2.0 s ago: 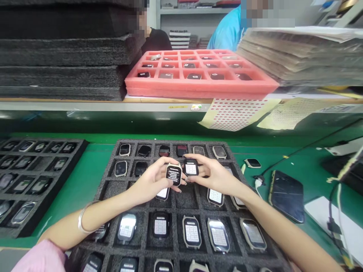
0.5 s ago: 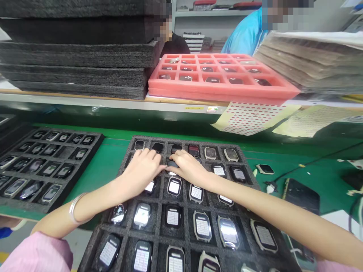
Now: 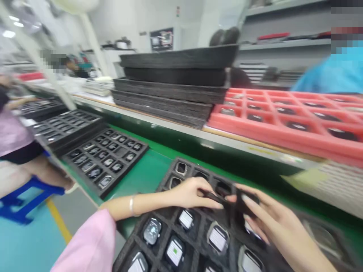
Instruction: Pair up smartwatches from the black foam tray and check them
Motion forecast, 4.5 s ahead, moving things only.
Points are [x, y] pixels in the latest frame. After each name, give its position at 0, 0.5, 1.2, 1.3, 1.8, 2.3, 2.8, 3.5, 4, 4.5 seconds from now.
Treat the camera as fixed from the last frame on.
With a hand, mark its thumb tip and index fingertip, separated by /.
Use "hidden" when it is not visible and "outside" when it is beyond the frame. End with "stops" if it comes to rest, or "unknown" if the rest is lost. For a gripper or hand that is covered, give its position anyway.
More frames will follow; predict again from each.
black smartwatch: [209, 196] [206, 189] [209, 204] [209, 201] [207, 200] [208, 203] [206, 200] [211, 199] [214, 204] [214, 203]
black smartwatch: [245, 204] [231, 202] [236, 215] [237, 214] [239, 216] [236, 216] [239, 217] [239, 214] [241, 216] [241, 217]
left hand: [223, 210]/[219, 201] [222, 204]/[224, 187] [216, 214]/[223, 199] [217, 212]/[222, 196] [215, 210]/[220, 196] [216, 212]/[221, 199] [215, 209]/[220, 194] [214, 200]/[218, 189] [215, 205]/[221, 194] [224, 208]/[221, 198]
right hand: [245, 201]/[238, 189] [223, 194]/[212, 181] [237, 217]/[224, 193] [239, 219]/[227, 192] [241, 219]/[227, 194] [237, 219]/[224, 196] [241, 221]/[227, 196] [242, 212]/[230, 195] stops

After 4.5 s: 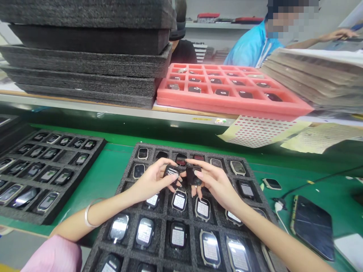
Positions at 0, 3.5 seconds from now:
black smartwatch: [193, 175] [199, 187]
left hand: [179, 174]/[178, 166] [182, 183]/[177, 167]
right hand: [195, 170]/[186, 159] [204, 192]/[187, 175]

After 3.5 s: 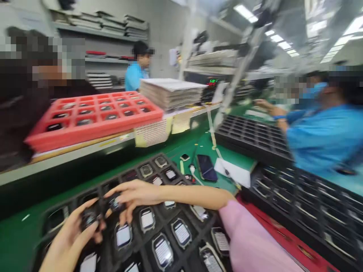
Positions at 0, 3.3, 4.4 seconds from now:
black smartwatch: [90, 217] [77, 232] [63, 234]
silver smartwatch: hidden [101, 207] [70, 220]
left hand: [100, 213]/[98, 198] [90, 227]/[87, 215] [73, 233]/[76, 214]
right hand: [117, 205]/[102, 200] [110, 205]/[93, 200] [96, 210]/[87, 202]

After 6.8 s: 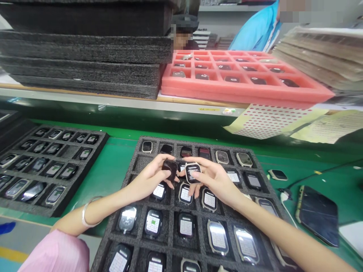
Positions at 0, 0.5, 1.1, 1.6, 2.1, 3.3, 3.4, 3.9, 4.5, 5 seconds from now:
black smartwatch: [169, 169] [142, 142] [149, 157] [159, 163] [163, 167] [164, 167] [164, 169] [162, 164] [165, 163] [166, 164]
silver smartwatch: [193, 173] [159, 161] [159, 166] hidden hidden hidden hidden hidden hidden hidden
silver smartwatch: [147, 147] [148, 144] [148, 141] [187, 156] [186, 166] [187, 168] [187, 168] [186, 166] [190, 164] [192, 166]
left hand: [172, 170]/[176, 159] [147, 145]/[147, 131] [156, 163]/[158, 147] [168, 168]/[169, 149] [170, 174]/[174, 160] [171, 173]/[176, 161] [170, 174]/[176, 162] [169, 169]/[173, 158] [170, 166]/[173, 152] [167, 166]/[174, 152]
right hand: [191, 171]/[184, 158] [163, 172]/[159, 155] [148, 144]/[149, 146] [186, 155]/[178, 143] [189, 166]/[177, 153] [190, 170]/[177, 155] [189, 170]/[177, 155] [188, 169]/[178, 154] [191, 162]/[181, 154] [191, 163]/[182, 151]

